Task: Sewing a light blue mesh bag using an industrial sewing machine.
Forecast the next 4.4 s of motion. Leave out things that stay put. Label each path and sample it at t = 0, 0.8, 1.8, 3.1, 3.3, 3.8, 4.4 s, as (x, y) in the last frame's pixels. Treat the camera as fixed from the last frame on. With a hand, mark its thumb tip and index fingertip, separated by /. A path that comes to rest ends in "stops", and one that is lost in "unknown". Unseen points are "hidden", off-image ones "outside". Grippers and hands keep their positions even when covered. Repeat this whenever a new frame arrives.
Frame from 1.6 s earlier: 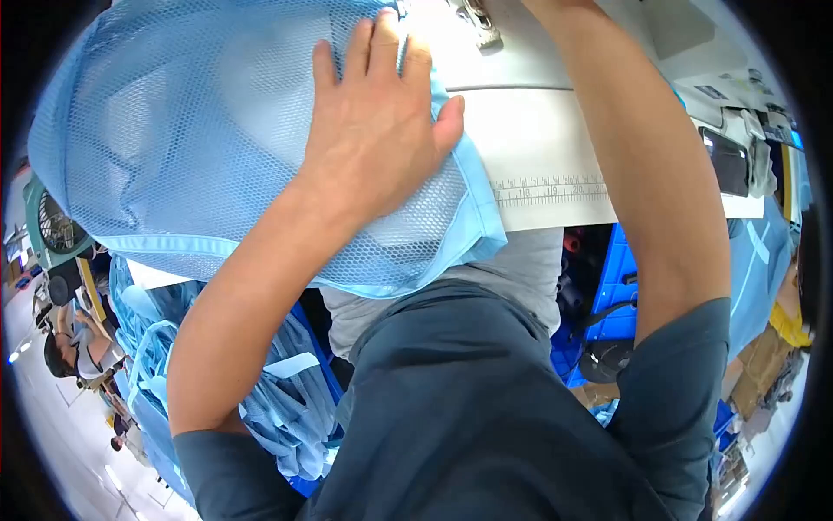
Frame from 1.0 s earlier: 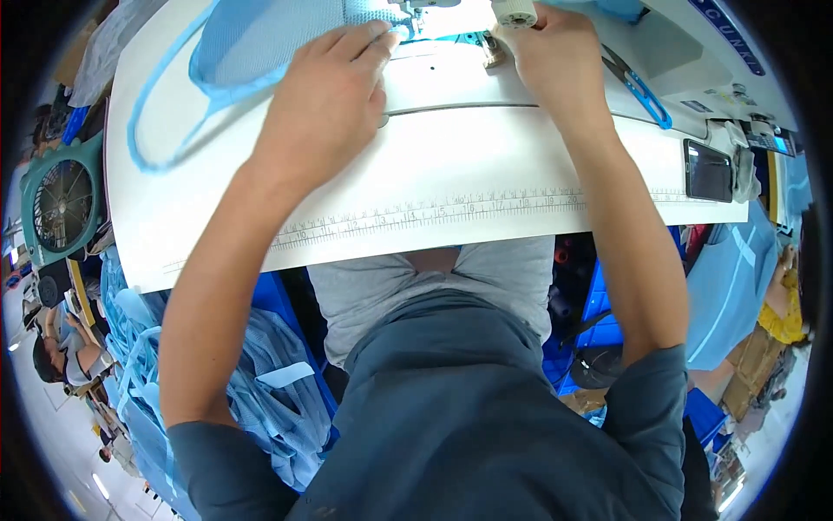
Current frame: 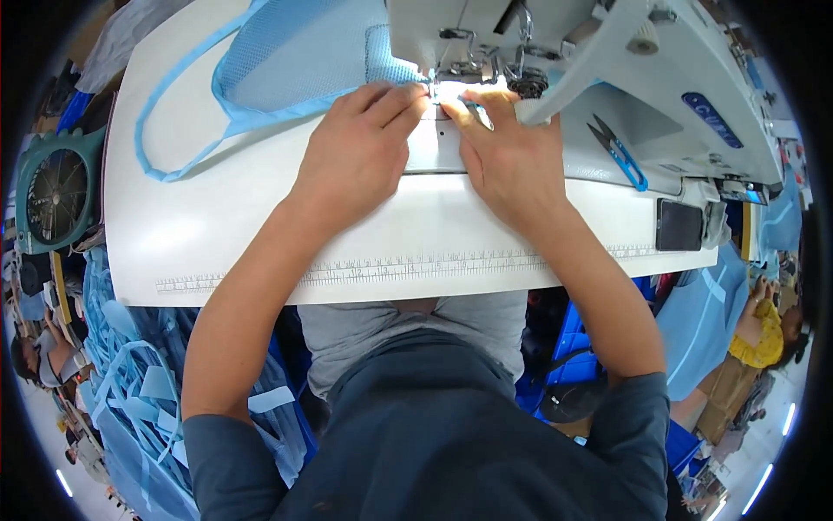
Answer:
light blue mesh bag: (299, 59) (303, 42) (315, 47) (248, 164) (243, 162) (243, 151) (249, 144)
left hand: (394, 139)/(421, 105) (396, 127)/(420, 92) (283, 71)/(299, 42) (417, 153)/(429, 118) (417, 159)/(426, 118) (420, 155)/(427, 114) (414, 146)/(424, 108)
right hand: (469, 136)/(456, 115) (472, 132)/(447, 100) (510, 121)/(514, 101) (469, 265)/(451, 231) (474, 265)/(454, 232) (475, 262)/(456, 227) (468, 258)/(451, 220)

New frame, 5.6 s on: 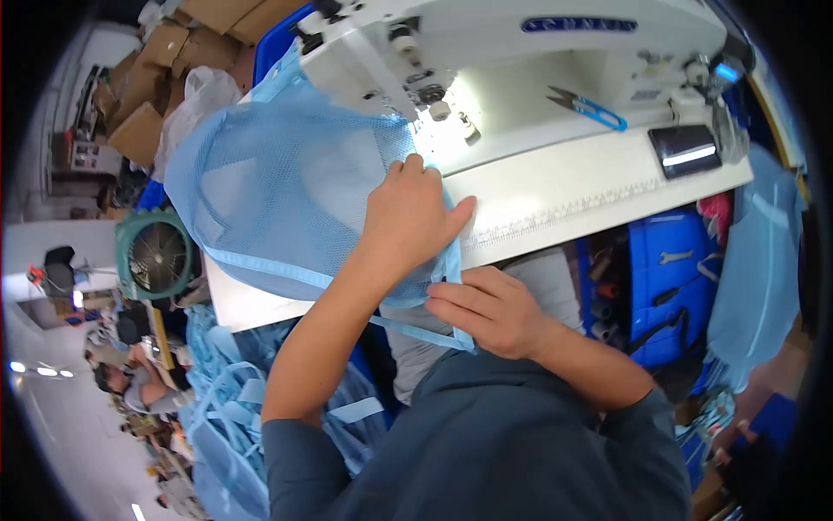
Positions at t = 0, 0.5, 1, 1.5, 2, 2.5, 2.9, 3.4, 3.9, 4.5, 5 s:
light blue mesh bag: (306, 189) (370, 166) (295, 187) (310, 194) (310, 200) (296, 179) (304, 175) (301, 179) (297, 177) (286, 180) (269, 212)
left hand: (455, 197)/(431, 196) (360, 163)/(348, 181) (388, 174)/(374, 189) (432, 255)/(444, 213) (434, 291)/(438, 256) (439, 195)/(437, 166) (444, 181)/(436, 147) (442, 178)/(433, 148) (441, 174)/(433, 146) (389, 205)/(390, 174) (339, 280)/(337, 241)
right hand: (460, 317)/(438, 299) (575, 353)/(557, 364) (513, 296)/(517, 246) (482, 339)/(476, 351) (481, 252)/(463, 226) (484, 265)/(461, 242) (485, 264)/(465, 245) (483, 261)/(465, 240) (479, 259)/(464, 238) (424, 296)/(397, 275) (376, 201)/(350, 197)

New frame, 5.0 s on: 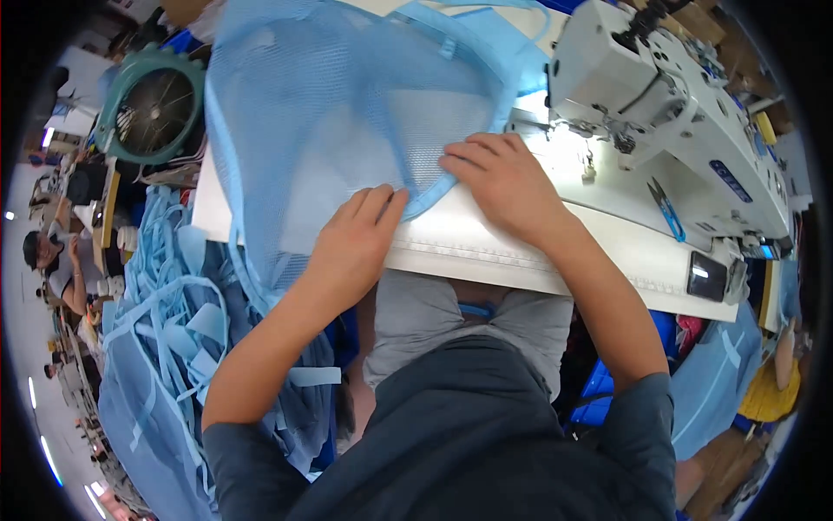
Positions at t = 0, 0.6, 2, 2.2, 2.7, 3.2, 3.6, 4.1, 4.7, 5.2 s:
light blue mesh bag: (345, 124) (260, 116) (252, 159) (280, 164) (292, 176) (345, 182) (364, 183) (351, 183) (233, 165) (155, 191)
left hand: (384, 238)/(409, 198) (267, 199)/(278, 213) (373, 202)/(377, 178) (413, 212)/(413, 186) (412, 192)/(418, 185) (453, 186)/(453, 202) (464, 185)/(463, 202) (469, 200)/(459, 212) (355, 183)/(352, 189) (194, 225)/(207, 218)
right hand: (473, 181)/(448, 161) (397, 143)/(408, 144) (394, 26)/(396, 26) (422, 42)/(421, 43) (431, 54)/(426, 44) (472, 207)/(472, 194) (482, 215)/(475, 208) (476, 212)/(474, 221) (383, 110)/(370, 96) (267, 103)/(283, 94)

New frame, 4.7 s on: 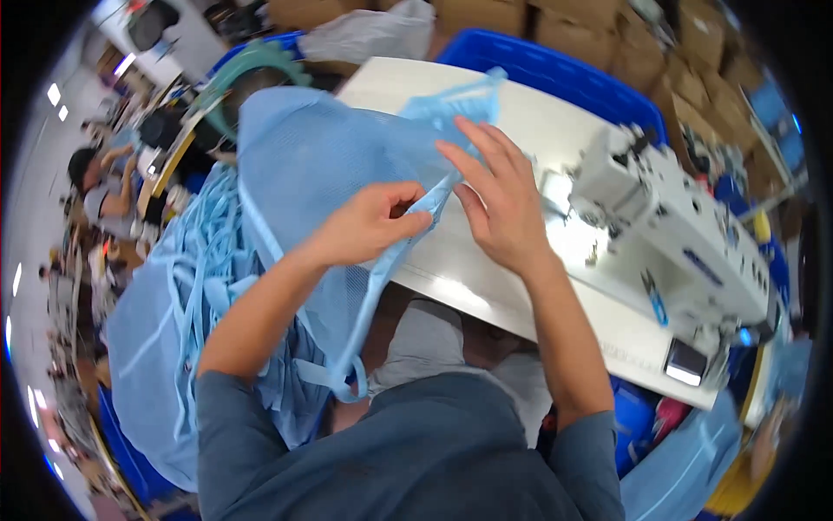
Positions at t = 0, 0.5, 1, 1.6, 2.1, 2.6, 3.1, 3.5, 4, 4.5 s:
light blue mesh bag: (345, 176) (277, 167) (314, 171) (425, 221) (422, 217) (432, 221) (430, 215) (428, 212) (428, 217) (399, 213)
blue-handled thread snips: (655, 298) (655, 298) (655, 298) (647, 295) (644, 305) (536, 290) (520, 291) (477, 303) (518, 295) (524, 261)
left hand: (428, 220)/(423, 224) (306, 205)/(311, 205) (387, 213)/(380, 225) (484, 245)/(492, 247) (486, 250)/(484, 257) (498, 263)/(492, 268) (486, 258)/(486, 264) (469, 255)/(479, 257) (475, 260)/(476, 264) (463, 268)/(467, 262)
right hand: (462, 178)/(457, 166) (389, 145)/(398, 142) (420, 169)/(425, 164) (643, 304)/(651, 294) (650, 318)/(651, 304) (516, 282)/(506, 284) (497, 280)/(496, 275) (469, 306)/(481, 262) (494, 287)/(500, 271) (500, 242)/(506, 226)

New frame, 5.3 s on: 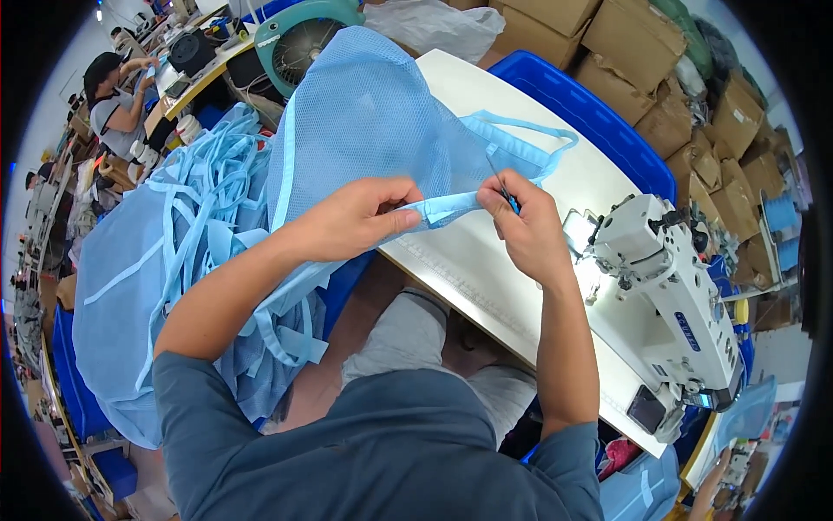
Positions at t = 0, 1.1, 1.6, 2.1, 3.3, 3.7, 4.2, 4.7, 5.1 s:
light blue mesh bag: (371, 150) (378, 140) (377, 138) (350, 138) (361, 111) (358, 111) (360, 106) (361, 111) (358, 113)
blue-handled thread snips: (509, 197) (545, 278) (551, 279) stops
left hand: (419, 218)/(414, 218) (418, 202)/(427, 207) (416, 205)/(424, 210) (394, 199)/(401, 210) (406, 161)/(411, 181) (413, 168)/(416, 184) (403, 195)/(400, 195) (397, 205)/(403, 199) (399, 202)/(406, 195)
right hand: (482, 196)/(485, 201) (557, 284)/(574, 265) unknown

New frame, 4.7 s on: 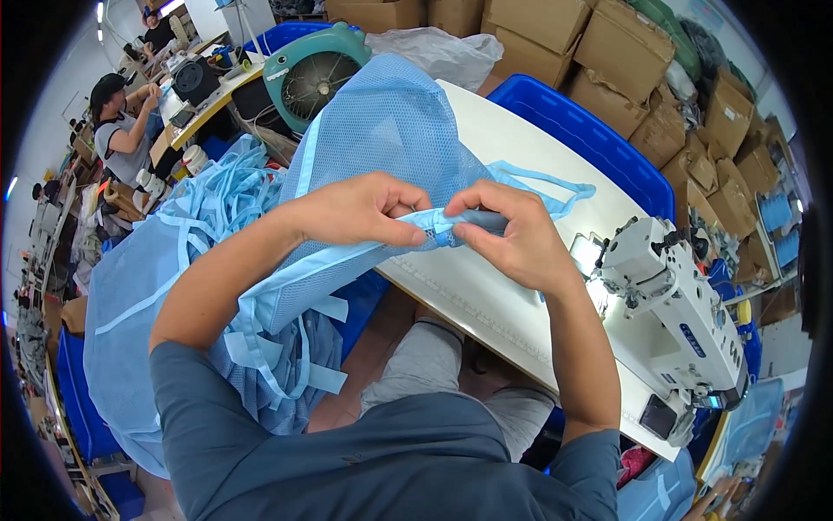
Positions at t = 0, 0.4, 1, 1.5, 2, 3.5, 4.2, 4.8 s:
light blue mesh bag: (384, 156) (382, 158) (382, 155) (382, 154) (378, 153) (451, 195) (446, 212) (439, 230)
left hand: (423, 247)/(427, 240) (425, 245)/(430, 236) (427, 236)/(425, 236) (432, 235)/(426, 239) (432, 241)/(420, 244) (403, 265)/(418, 252) (454, 291)/(450, 279) (448, 321)/(453, 317)
right hand: (461, 234)/(454, 217) (449, 247)/(451, 230) (449, 234)/(460, 223) (457, 230)/(458, 221) (444, 245)/(450, 240) (480, 268)/(478, 272) (489, 282)/(484, 277) (495, 305)/(490, 296)

